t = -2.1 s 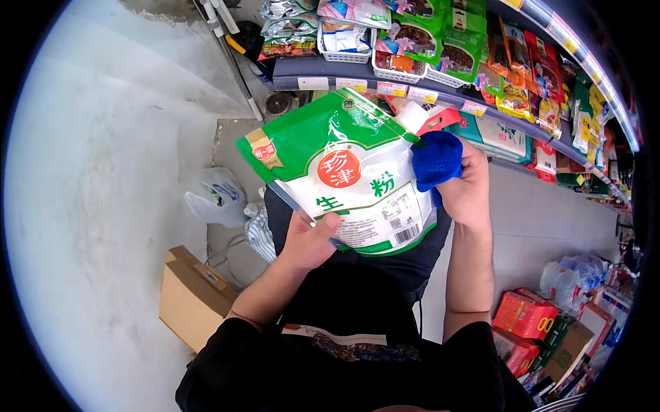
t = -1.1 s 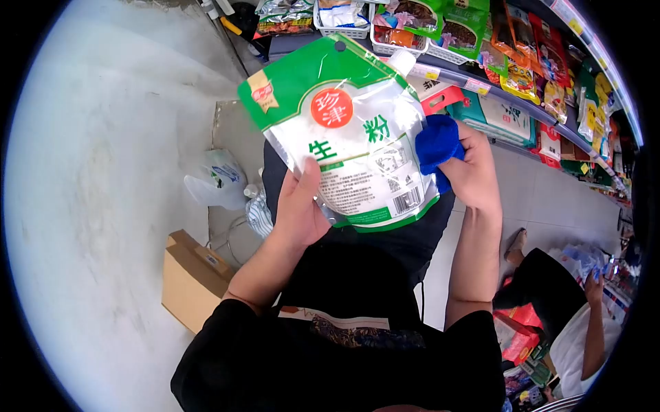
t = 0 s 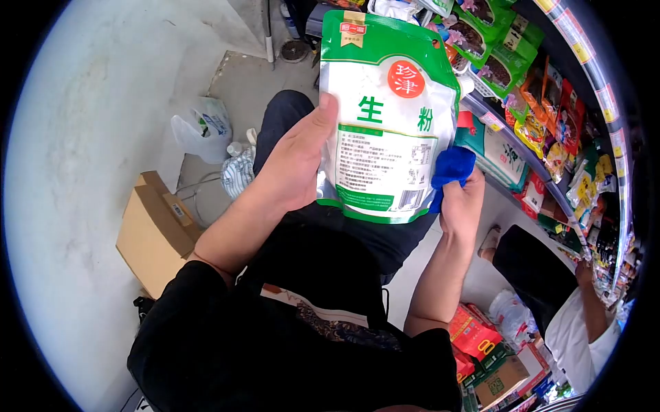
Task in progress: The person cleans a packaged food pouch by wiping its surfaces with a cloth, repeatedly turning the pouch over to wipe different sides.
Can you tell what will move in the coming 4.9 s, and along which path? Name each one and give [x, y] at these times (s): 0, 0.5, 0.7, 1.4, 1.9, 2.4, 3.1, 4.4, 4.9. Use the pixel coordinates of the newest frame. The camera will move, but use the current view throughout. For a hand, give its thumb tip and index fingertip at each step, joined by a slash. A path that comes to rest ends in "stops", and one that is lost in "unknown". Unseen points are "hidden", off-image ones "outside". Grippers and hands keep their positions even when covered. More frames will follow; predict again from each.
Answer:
green and white starch pouch: [388, 118] [385, 114] [384, 113] [376, 111] [375, 111] [373, 109] [369, 105] [373, 101] [388, 111]
blue cloth: [453, 170] [448, 174] [450, 173] [444, 171] [441, 172] [439, 178] [433, 187] [463, 189] [422, 156]
left hand: [327, 95]/[372, 101] [324, 91]/[369, 98] [321, 86]/[368, 94] [320, 85]/[362, 91] [320, 87]/[361, 93] [312, 82]/[355, 89] [306, 80]/[350, 87] [337, 128]/[347, 97] [363, 149]/[371, 112]
right hand: [439, 169]/[437, 159] [435, 176]/[433, 167] [438, 176]/[434, 166] [434, 167]/[432, 157] [429, 169]/[429, 160] [428, 181]/[428, 166] [421, 189]/[422, 164] [448, 194]/[469, 173] [408, 169]/[439, 128]

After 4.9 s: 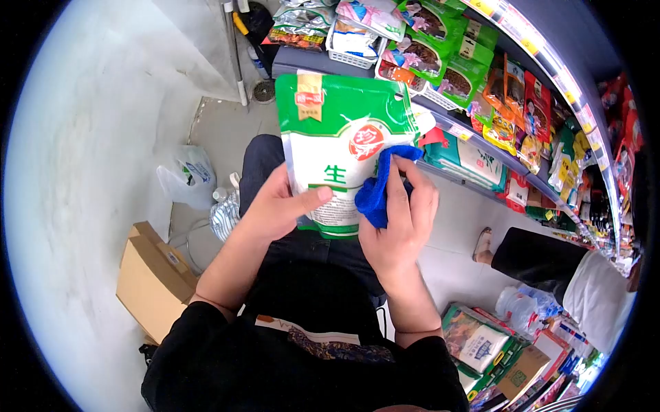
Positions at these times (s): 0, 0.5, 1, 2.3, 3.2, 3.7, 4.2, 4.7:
green and white starch pouch: [345, 152] [350, 130] [391, 158] [346, 158] [360, 150] [361, 146] [352, 142] [350, 143]
blue cloth: [382, 187] [403, 196] [421, 212] [359, 199] [374, 194] [387, 182] [353, 193] [374, 184]
left hand: [327, 191]/[332, 155] [310, 155]/[338, 143] [355, 159]/[369, 145] [308, 148]/[331, 148] [316, 144]/[348, 142] [323, 139]/[357, 138] [302, 122]/[343, 127] [296, 123]/[344, 127]
right hand: [372, 201]/[391, 160] [367, 212]/[387, 175] [371, 226]/[417, 182] [325, 223]/[337, 181] [331, 214]/[356, 163] [339, 205]/[373, 151] [330, 224]/[343, 171] [358, 200]/[385, 158]

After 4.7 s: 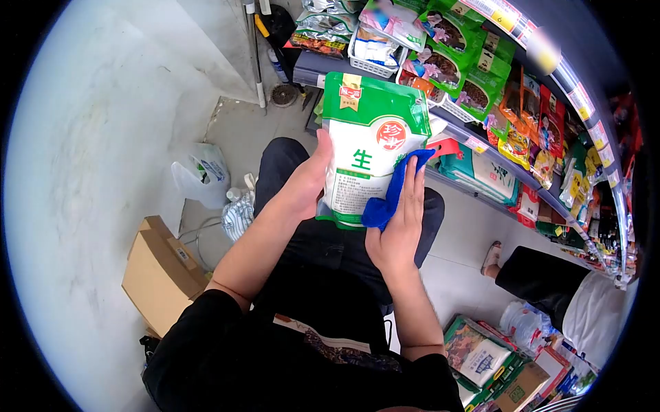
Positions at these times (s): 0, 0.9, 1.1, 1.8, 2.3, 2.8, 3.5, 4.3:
green and white starch pouch: [371, 151] [364, 160] [355, 159] [350, 146] [350, 132] [340, 134] [364, 142] [364, 145]
blue cloth: [393, 193] [380, 205] [381, 206] [377, 232] [363, 223] [424, 218] [404, 206] [394, 207]
left hand: [320, 128]/[365, 135] [294, 139]/[349, 135] [286, 136]/[346, 132] [290, 133]/[342, 121] [282, 128]/[334, 105] [282, 124]/[326, 104] [322, 129]/[356, 114] [322, 135]/[359, 130]
right hand: [376, 208]/[405, 168] [350, 231]/[371, 183] [349, 232]/[364, 185] [325, 242]/[321, 210] [353, 241]/[353, 217] [420, 231]/[433, 206] [420, 209]/[410, 190] [412, 212]/[401, 195]

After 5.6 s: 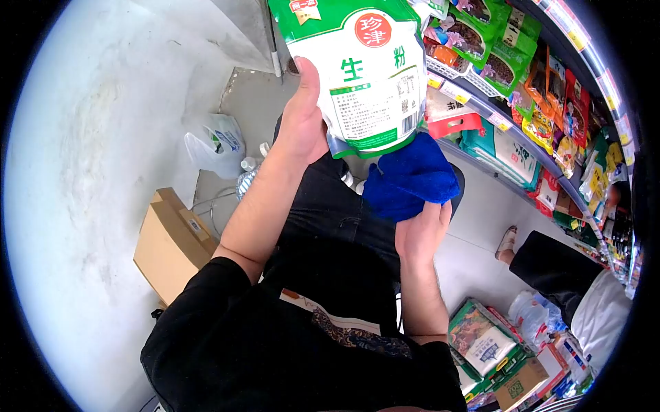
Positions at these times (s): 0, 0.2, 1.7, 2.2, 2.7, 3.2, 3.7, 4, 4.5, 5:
green and white starch pouch: [364, 72] [366, 73] [382, 81] [401, 87] [418, 103] [436, 123] [438, 125] [440, 124] [416, 127] [414, 130]
blue cloth: [410, 179] [417, 175] [387, 140] [387, 134] [408, 153] [449, 205] [434, 215] [434, 214] [427, 207] [427, 207]
left hand: [297, 57]/[352, 47] [299, 59]/[352, 49] [315, 61]/[372, 60] [343, 79]/[388, 79] [380, 120]/[410, 75] [415, 190]/[442, 185] [403, 145]/[392, 102] [388, 125]/[398, 119] [375, 106]/[384, 111] [375, 106]/[387, 108]
right hand: [434, 182]/[424, 167] [438, 180]/[432, 166] [364, 168]/[380, 116] [363, 164]/[370, 111] [379, 147]/[426, 101] [485, 177]/[463, 127] [487, 177]/[464, 139] [487, 171]/[463, 129] [474, 141]/[448, 114] [471, 139]/[440, 114]

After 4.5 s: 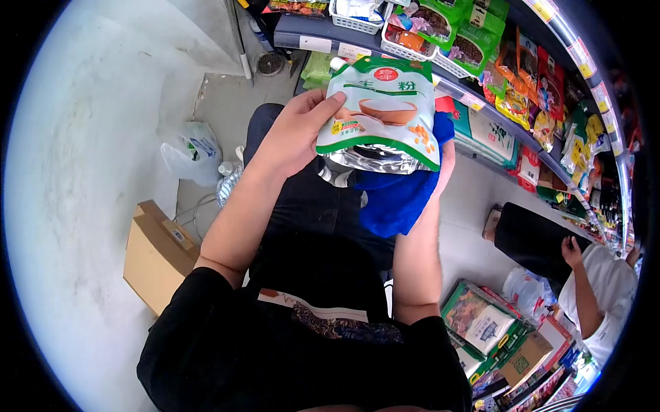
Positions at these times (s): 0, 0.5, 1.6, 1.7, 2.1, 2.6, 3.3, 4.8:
green and white starch pouch: [382, 111] [380, 115] [391, 100] [391, 99] [391, 99] [390, 104] [376, 91] [344, 58]
blue cloth: [402, 191] [401, 190] [433, 159] [433, 158] [433, 162] [433, 170] [403, 114] [379, 158]
left hand: [338, 94]/[349, 99] [338, 94]/[352, 96] [342, 129]/[339, 79] [345, 131]/[343, 79] [337, 120]/[342, 84] [323, 108]/[338, 83] [314, 90]/[345, 81] [324, 96]/[326, 75]
right hand: [443, 120]/[414, 96] [440, 118]/[406, 96] [446, 139]/[435, 117] [446, 139]/[435, 117] [443, 143]/[438, 119] [445, 156]/[438, 129] [386, 133]/[404, 89] [414, 141]/[400, 123]

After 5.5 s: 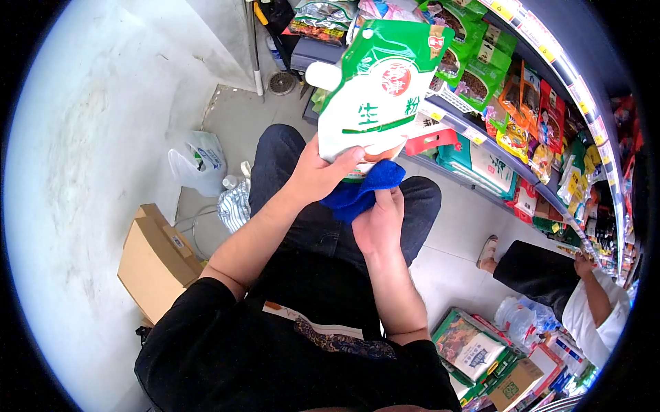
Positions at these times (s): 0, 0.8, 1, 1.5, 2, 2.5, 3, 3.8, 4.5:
green and white starch pouch: [376, 100] [360, 94] [354, 90] [357, 91] [361, 91] [351, 92] [357, 98] [376, 95] [380, 96]
blue cloth: [363, 192] [385, 181] [375, 187] [347, 191] [361, 193] [403, 176] [412, 178] [415, 178] [351, 197]
left hand: [359, 153]/[358, 128] [335, 139]/[343, 116] [331, 132]/[339, 111] [332, 126]/[341, 118] [339, 126]/[346, 111] [310, 102]/[344, 94] [317, 99]/[353, 92] [339, 123]/[355, 106] [342, 128]/[359, 112]
right hand: [384, 171]/[371, 158] [403, 162]/[391, 147] [396, 167]/[385, 151] [351, 176]/[344, 168] [388, 171]/[370, 158] [446, 173]/[420, 142] [447, 172]/[428, 145] [416, 157]/[422, 145] [356, 170]/[382, 150]

